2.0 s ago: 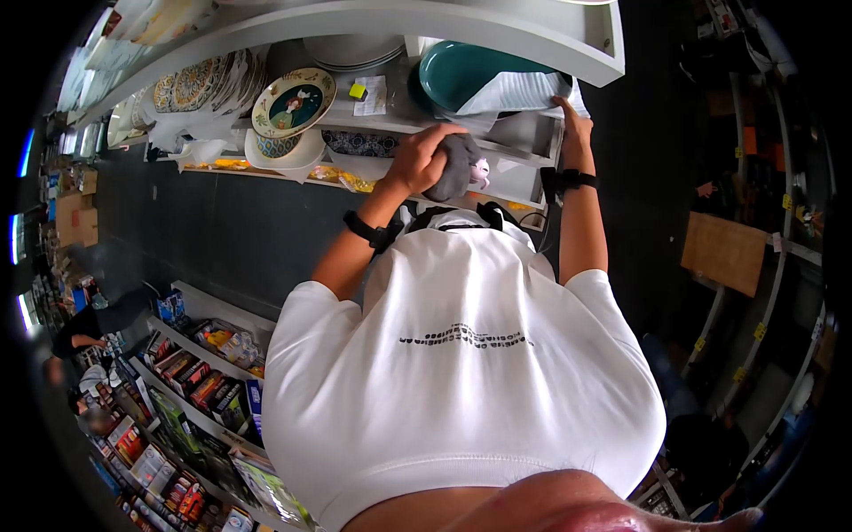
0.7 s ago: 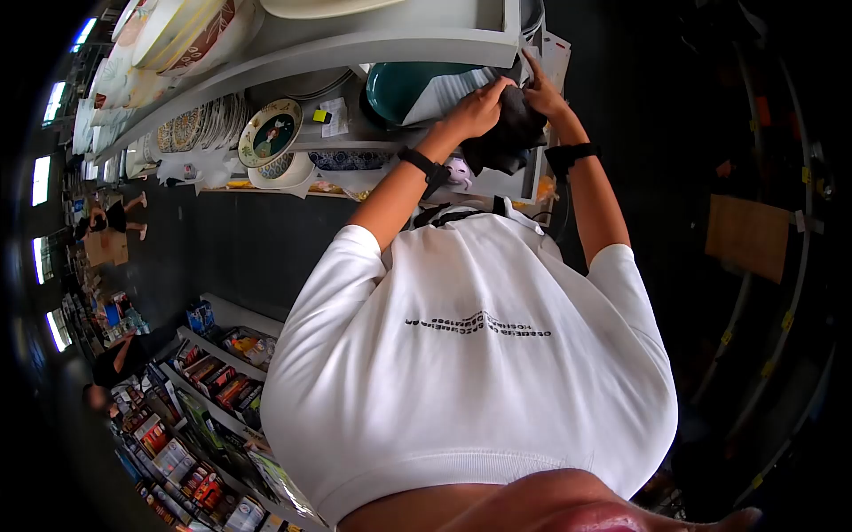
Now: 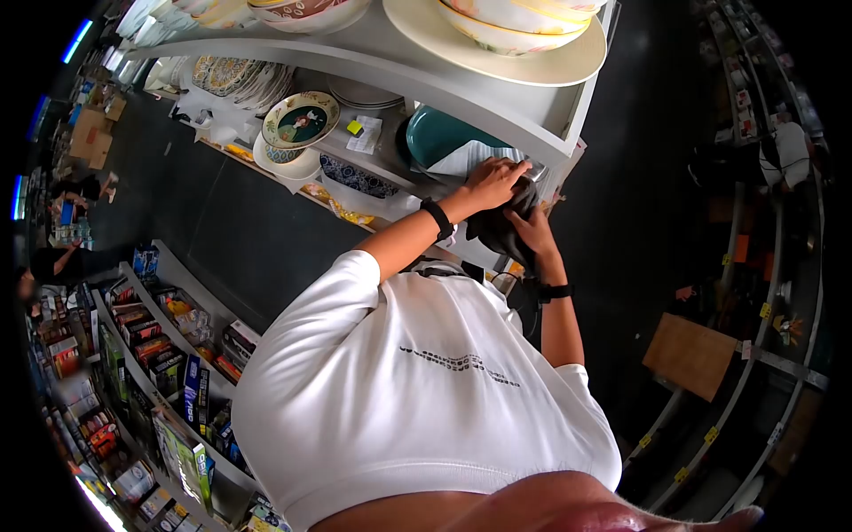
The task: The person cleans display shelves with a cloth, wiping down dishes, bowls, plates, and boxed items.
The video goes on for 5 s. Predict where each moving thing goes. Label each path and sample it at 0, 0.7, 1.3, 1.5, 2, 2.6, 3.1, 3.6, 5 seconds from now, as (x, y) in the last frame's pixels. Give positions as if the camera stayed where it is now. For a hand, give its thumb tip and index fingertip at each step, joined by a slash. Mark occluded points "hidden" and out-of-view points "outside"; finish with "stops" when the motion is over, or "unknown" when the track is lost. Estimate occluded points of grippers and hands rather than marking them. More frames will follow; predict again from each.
gray cleaning cloth: (503, 219) (558, 136) (572, 132) (554, 148) (486, 222) (487, 225) (515, 234) (514, 217) (505, 234)
white foam wrapping sheet: (469, 158) (475, 158) (491, 164) (475, 158) (480, 157) (481, 189) (481, 189) (481, 189) (503, 192)
left hand: (518, 187)/(527, 167) (496, 181)/(523, 174) (497, 178)/(527, 172) (494, 177)/(524, 171) (498, 178)/(523, 173) (462, 221)/(484, 212) (397, 205)/(412, 194) (431, 198)/(436, 180) (440, 180)/(436, 166)
right hand: (508, 212)/(514, 212) (567, 127)/(573, 107) (583, 113)/(591, 93) (565, 154)/(574, 141) (472, 219)/(486, 218) (481, 231)/(497, 227) (521, 211)/(540, 203) (508, 210)/(524, 200) (481, 226)/(496, 224)

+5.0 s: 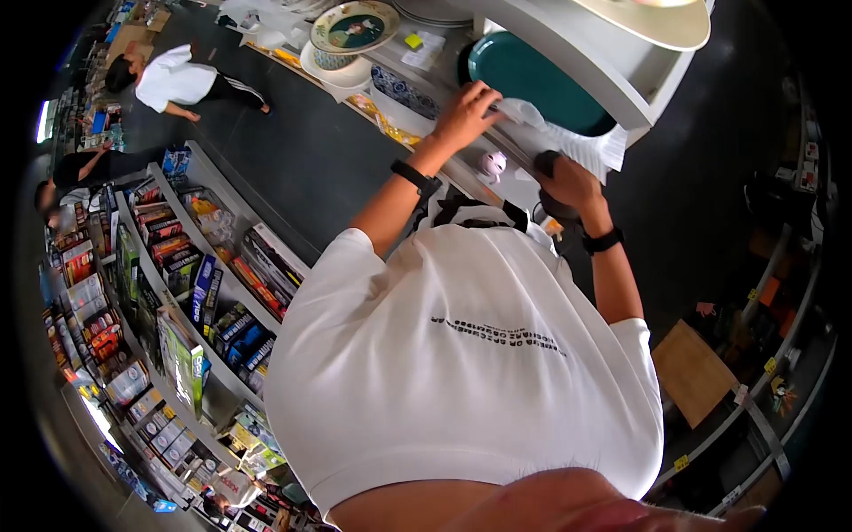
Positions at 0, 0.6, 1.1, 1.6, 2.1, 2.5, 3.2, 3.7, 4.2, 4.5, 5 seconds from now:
gray cleaning cloth: (551, 184) (539, 165) (535, 161) (522, 161) (510, 162) (504, 157) (436, 103) (425, 92) (445, 110) (428, 98) (495, 144)
white foam wrapping sheet: (562, 137) (566, 117) (564, 117) (553, 105) (521, 88) (521, 87) (521, 87) (534, 96) (539, 103) (541, 110) (537, 114)
left hand: (494, 107)/(493, 92) (467, 76)/(468, 70) (492, 69)/(492, 66) (486, 81)/(493, 80) (472, 93)/(473, 73) (465, 83)/(469, 63) (421, 126)/(427, 81) (402, 77)/(403, 73) (431, 86)/(419, 73) (412, 72)/(401, 61) (476, 135)/(466, 108)
right hand: (528, 167)/(544, 170) (531, 172)/(547, 173) (518, 153)/(540, 163) (507, 139)/(522, 151) (507, 152)/(530, 155) (510, 161)/(528, 154) (442, 105)/(451, 96) (503, 110)/(504, 86) (502, 119)/(501, 90) stops

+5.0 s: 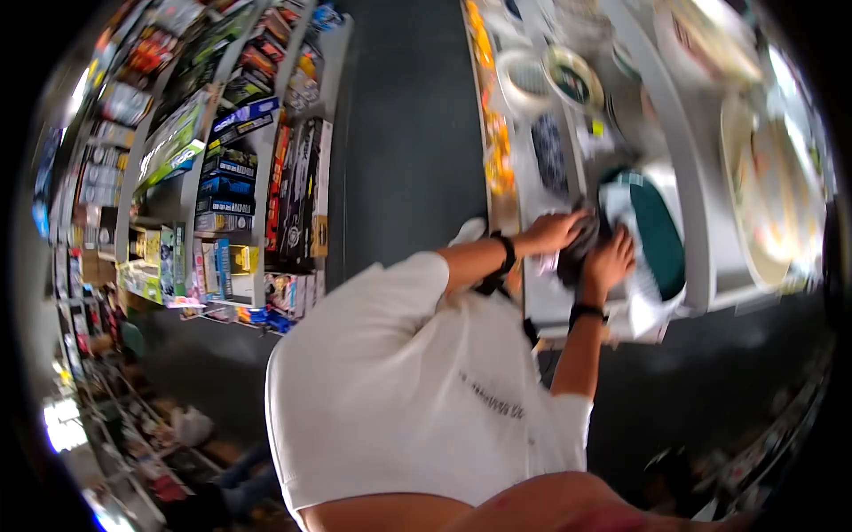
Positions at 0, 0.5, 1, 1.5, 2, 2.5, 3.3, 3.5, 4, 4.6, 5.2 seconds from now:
gray cleaning cloth: (580, 246) (450, 209) (340, 167) (245, 163) (173, 106) (181, 108) (179, 114) (172, 136) (216, 60) (214, 78) (208, 63)
white foam wrapping sheet: (628, 253) (617, 236) hidden hidden hidden hidden hidden hidden hidden hidden hidden
large bright green toy gun box: (176, 140) (176, 140) (176, 140) (176, 140) (176, 140) (176, 140) (178, 140) (176, 138) (192, 130) (207, 128) (180, 136)
left hand: (576, 228)/(587, 206) (460, 197)/(461, 191) (303, 170)/(318, 160) (258, 182)/(254, 162) (87, 153)/(76, 163) (88, 127)/(77, 133) (192, 141)/(188, 162) (189, 136)/(189, 158) (193, 141)/(185, 158) (196, 141)/(180, 144) (185, 139)/(172, 143)
right hand: (604, 238)/(620, 222) (596, 229)/(621, 222) (359, 176)/(362, 162) (244, 155)/(251, 151) (176, 113)/(172, 103) (188, 111)/(178, 107) (181, 120)/(174, 114) (179, 138)/(168, 134) (215, 67)/(209, 61) (211, 84)/(210, 76) (204, 72)/(207, 60)

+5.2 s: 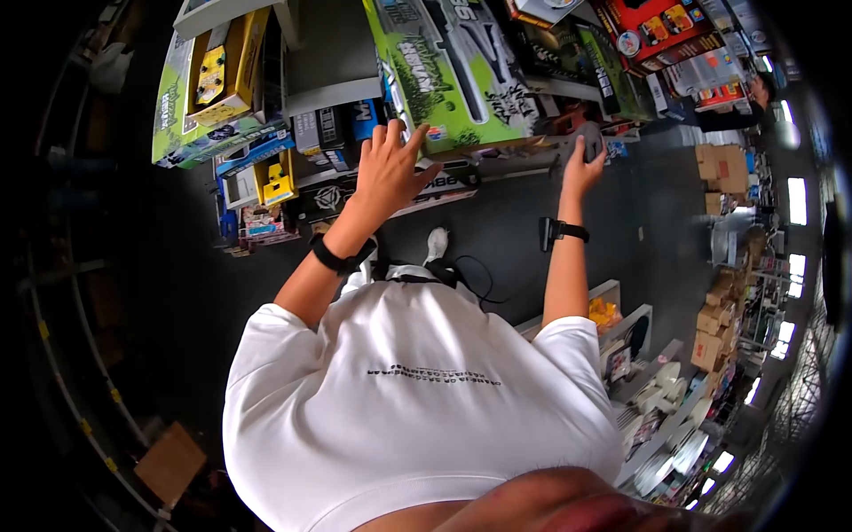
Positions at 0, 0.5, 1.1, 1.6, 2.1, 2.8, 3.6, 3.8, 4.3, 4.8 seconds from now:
gray cleaning cloth: (587, 141) (500, 65) (502, 96) (489, 57) (567, 41) (543, 41) (554, 44) (579, 58) (565, 68) (572, 90)
large bright green toy gun box: (450, 69) (454, 67) (457, 70) (485, 83) stops
left hand: (436, 164)/(429, 121) (450, 149)/(467, 114) (450, 150)/(469, 112) (489, 140)/(465, 110) (556, 115)/(531, 103) (558, 83)/(552, 62) stops
right hand: (574, 134)/(594, 134) (514, 98)/(502, 69) (531, 110)/(508, 98) (510, 80)/(490, 64) (562, 32)/(559, 18) (552, 47)/(542, 41) (553, 45)/(546, 32) (575, 43)/(569, 29) (572, 69)/(567, 55) (565, 77)/(568, 66)

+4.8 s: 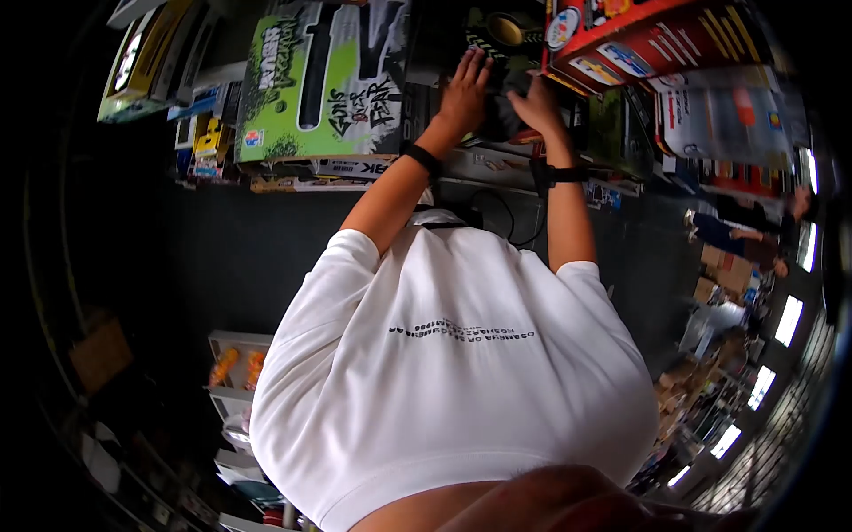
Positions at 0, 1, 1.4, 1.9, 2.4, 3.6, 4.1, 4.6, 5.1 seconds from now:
gray cleaning cloth: (506, 104) (493, 102) (533, 121) (519, 67) (453, 50) (603, 139) (600, 90) (617, 171) (609, 101)
left hand: (470, 95)/(476, 62) (474, 104)/(487, 66) (525, 117)/(527, 82) (532, 86)/(530, 59) (478, 58)/(457, 36) (602, 142)/(611, 125) (608, 106)/(606, 80) (616, 181)/(615, 164) (620, 104)/(614, 83)
right hand: (497, 85)/(509, 71) (499, 99)/(499, 108) (553, 99)/(538, 88) (595, 153)/(612, 140) (593, 163)/(612, 145) (602, 171)/(627, 154) (601, 170)/(624, 150) (629, 176)/(645, 167) (620, 176)/(635, 159)

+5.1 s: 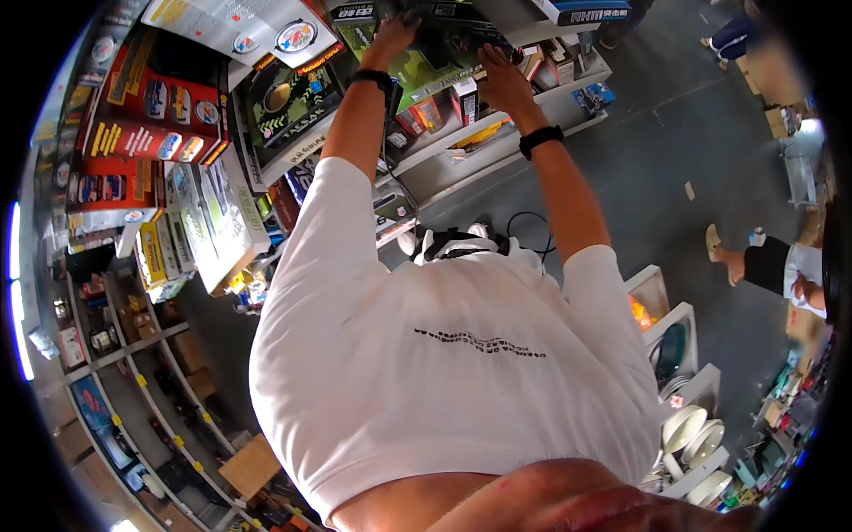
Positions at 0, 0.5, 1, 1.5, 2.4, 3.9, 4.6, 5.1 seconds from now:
gray cleaning cloth: (419, 29) (436, 57) (400, 63) (376, 89) (379, 128) (221, 259) (215, 248) (220, 261)
green and black toy rifle box: (433, 51) (421, 45) (436, 41) (434, 36) (402, 51) stops
left hand: (424, 22)/(412, 10) (437, 94)/(431, 64) (415, 66)/(386, 39) (408, 102)/(362, 82) (387, 124)/(387, 117) outside outside (209, 528)/outside
right hand: (482, 81)/(480, 51) (481, 82)/(479, 52) (477, 80)/(478, 50) (477, 79)/(479, 49) (418, 138)/(402, 92) (225, 243)/(209, 237) (224, 242)/(209, 224) (227, 258)/(212, 241)

